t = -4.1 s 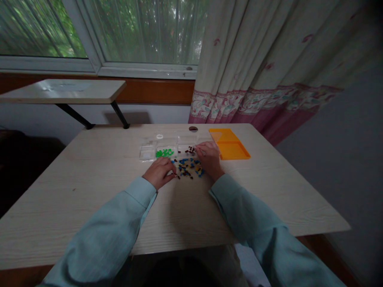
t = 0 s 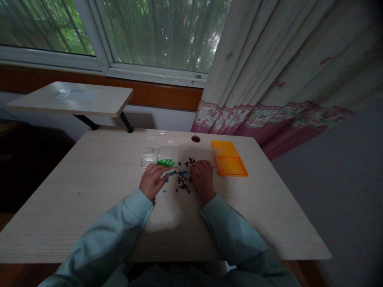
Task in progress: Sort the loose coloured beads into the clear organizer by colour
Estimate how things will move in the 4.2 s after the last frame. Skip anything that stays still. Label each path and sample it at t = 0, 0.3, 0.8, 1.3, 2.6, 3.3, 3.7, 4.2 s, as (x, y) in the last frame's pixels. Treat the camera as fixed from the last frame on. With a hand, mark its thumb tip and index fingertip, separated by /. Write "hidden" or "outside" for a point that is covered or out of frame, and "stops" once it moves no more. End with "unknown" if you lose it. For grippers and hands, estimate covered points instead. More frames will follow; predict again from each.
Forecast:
left hand: (168, 176)/(171, 170) (164, 172)/(167, 169) (170, 176)/(170, 172) (172, 176)/(169, 173) (190, 155)/(187, 152) (184, 158)/(181, 157) (184, 158)/(182, 159) (183, 176)/(184, 173)
right hand: (191, 167)/(191, 167) (197, 162)/(198, 162) (193, 163)/(193, 162) (193, 163)/(193, 162) (183, 178)/(183, 177) (183, 178)/(185, 179) (194, 164)/(195, 164) (192, 166)/(192, 167)

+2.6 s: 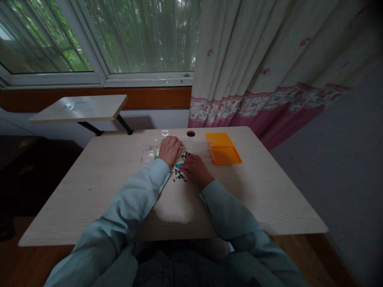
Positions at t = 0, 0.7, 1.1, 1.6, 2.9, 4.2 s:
left hand: (184, 148)/(181, 146) (180, 152)/(178, 152) (180, 152)/(179, 154) (179, 168)/(180, 166) (179, 171)/(178, 169) (175, 175)/(176, 170)
right hand: (180, 170)/(181, 169) (181, 171)/(183, 171) (189, 155)/(190, 156) (188, 159)/(188, 160) (187, 174)/(188, 175) (189, 154)/(190, 154)

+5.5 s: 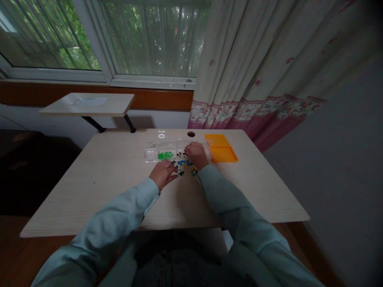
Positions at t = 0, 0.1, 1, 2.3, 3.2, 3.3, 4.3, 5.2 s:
left hand: (178, 176)/(177, 172) (178, 178)/(177, 174) (177, 191)/(178, 183) (172, 158)/(171, 157) (176, 163)/(173, 162) (177, 161)/(174, 160) (173, 165)/(171, 164) (178, 164)/(177, 163)
right hand: (188, 150)/(188, 151) (187, 151)/(187, 152) (185, 173)/(182, 172) (187, 151)/(188, 152) (194, 165)/(193, 165) (193, 165)/(193, 165) (191, 152)/(191, 153) (196, 169)/(195, 169)

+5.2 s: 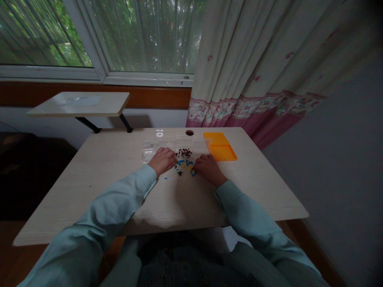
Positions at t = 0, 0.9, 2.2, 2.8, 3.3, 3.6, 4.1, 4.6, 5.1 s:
right hand: (195, 169)/(194, 169) (184, 162)/(184, 162) (189, 153)/(189, 153) (190, 167)/(189, 167) (190, 168)/(189, 168) (192, 166)/(190, 165) (192, 165)/(192, 165) (191, 161)/(191, 162) (190, 150)/(191, 150)

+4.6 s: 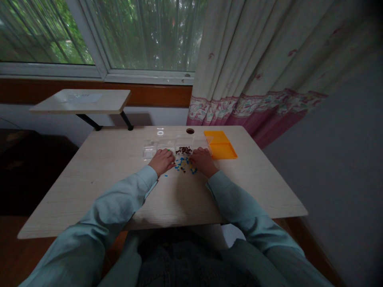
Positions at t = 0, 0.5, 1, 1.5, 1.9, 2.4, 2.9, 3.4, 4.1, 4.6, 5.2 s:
dark brown bead: (184, 171) (184, 171) (184, 171) (183, 173) (184, 174) (188, 149) hidden hidden hidden hidden hidden
dark brown bead: (182, 169) (182, 169) (182, 169) (182, 169) (182, 169) (182, 169) (182, 169) (182, 169) (182, 169) (182, 168) (184, 149)
left hand: (175, 166)/(173, 161) (176, 164)/(174, 161) (177, 164)/(175, 161) (176, 164)/(176, 161) (177, 164)/(175, 162) (177, 166)/(175, 165) (174, 168)/(172, 167) (175, 168)/(174, 166) (175, 158)/(174, 157) (173, 151)/(176, 149) (160, 165)/(163, 162)
right hand: (191, 160)/(191, 160) (190, 148)/(191, 149) (192, 164)/(191, 164) (185, 173)/(185, 172) (187, 174)/(187, 174) (190, 150)/(191, 151) (191, 163)/(190, 163) (189, 166)/(187, 165) (189, 166)/(187, 166) (182, 169)/(183, 168) (186, 149)/(186, 150)

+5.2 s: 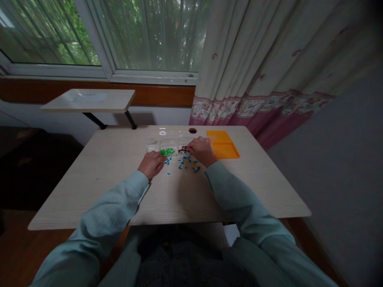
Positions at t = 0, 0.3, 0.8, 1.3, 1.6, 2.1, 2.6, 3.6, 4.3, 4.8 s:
left hand: (164, 164)/(166, 160) (166, 165)/(167, 162) (167, 166)/(167, 161) (170, 167)/(166, 163) (171, 168)/(169, 164) (168, 165)/(169, 162) (168, 165)/(167, 161) (179, 165)/(177, 160) (175, 163)/(173, 162) (178, 166)/(175, 162)
right hand: (189, 148)/(189, 149) (191, 146)/(190, 146) (201, 157)/(200, 157) (198, 164)/(198, 163) (197, 164)/(198, 164) stops

